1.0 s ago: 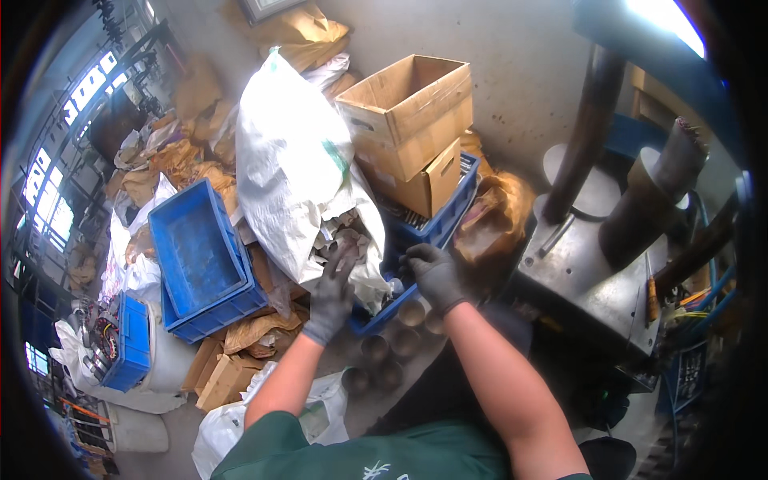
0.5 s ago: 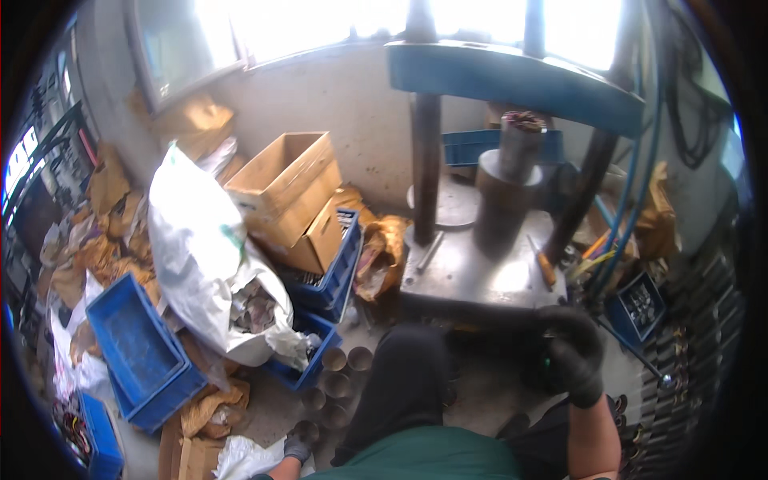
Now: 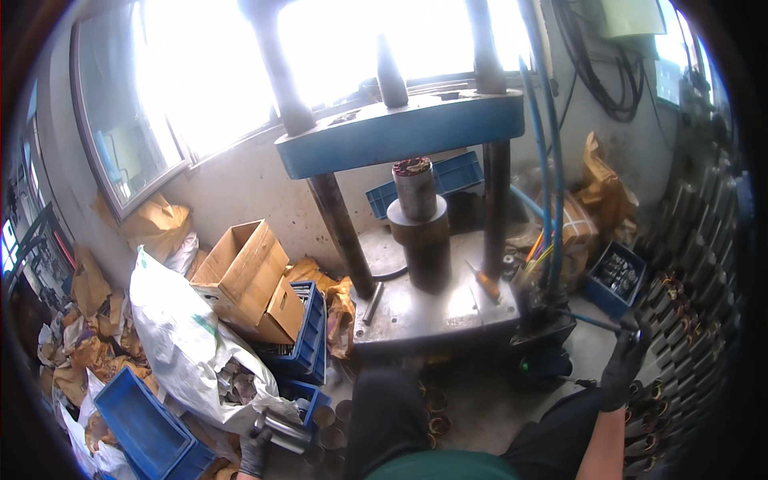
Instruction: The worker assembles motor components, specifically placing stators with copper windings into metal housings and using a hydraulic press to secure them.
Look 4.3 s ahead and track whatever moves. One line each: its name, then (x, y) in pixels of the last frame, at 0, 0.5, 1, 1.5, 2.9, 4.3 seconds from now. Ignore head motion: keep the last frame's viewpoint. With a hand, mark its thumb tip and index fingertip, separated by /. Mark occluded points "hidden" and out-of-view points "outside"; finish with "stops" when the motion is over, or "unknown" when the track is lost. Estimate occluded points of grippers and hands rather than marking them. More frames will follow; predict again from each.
shiny cylindrical metal housing: (284, 433) (375, 311) (353, 185) (365, 166) (406, 143) (405, 147)
blue press lever with metal knob: (592, 320) (590, 250) (595, 252) (596, 253) hidden (576, 343)
left hand: (269, 430)/(271, 425) (343, 311)/(360, 295) (333, 187)/(347, 177) (357, 163)/(350, 162) (406, 141)/(384, 128) (428, 181)/(406, 171)
right hand: (627, 334)/(640, 315) (600, 233)/(627, 214) (602, 238)/(637, 227) (600, 238)/(634, 227) (620, 233)/(630, 214) (589, 401)/(597, 397)

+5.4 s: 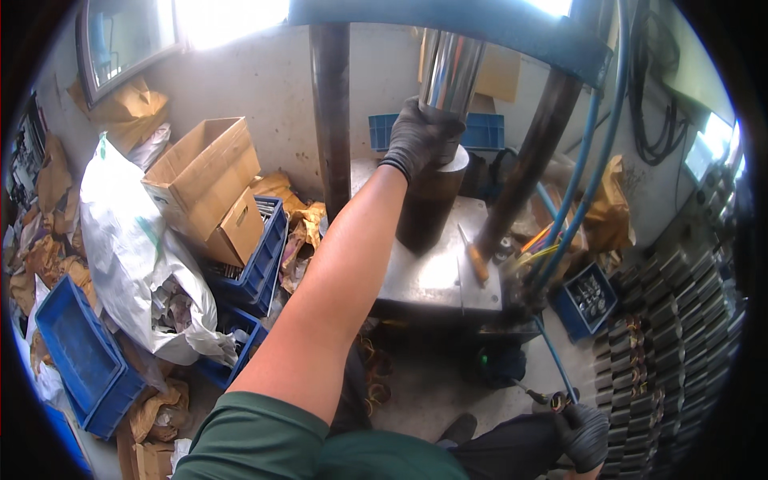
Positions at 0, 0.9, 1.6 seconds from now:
blue press lever with metal knob: (556, 360) (582, 316) (559, 371)
right hand: (558, 416)/(565, 418) (625, 280)/(635, 262) (550, 426)/(556, 426)

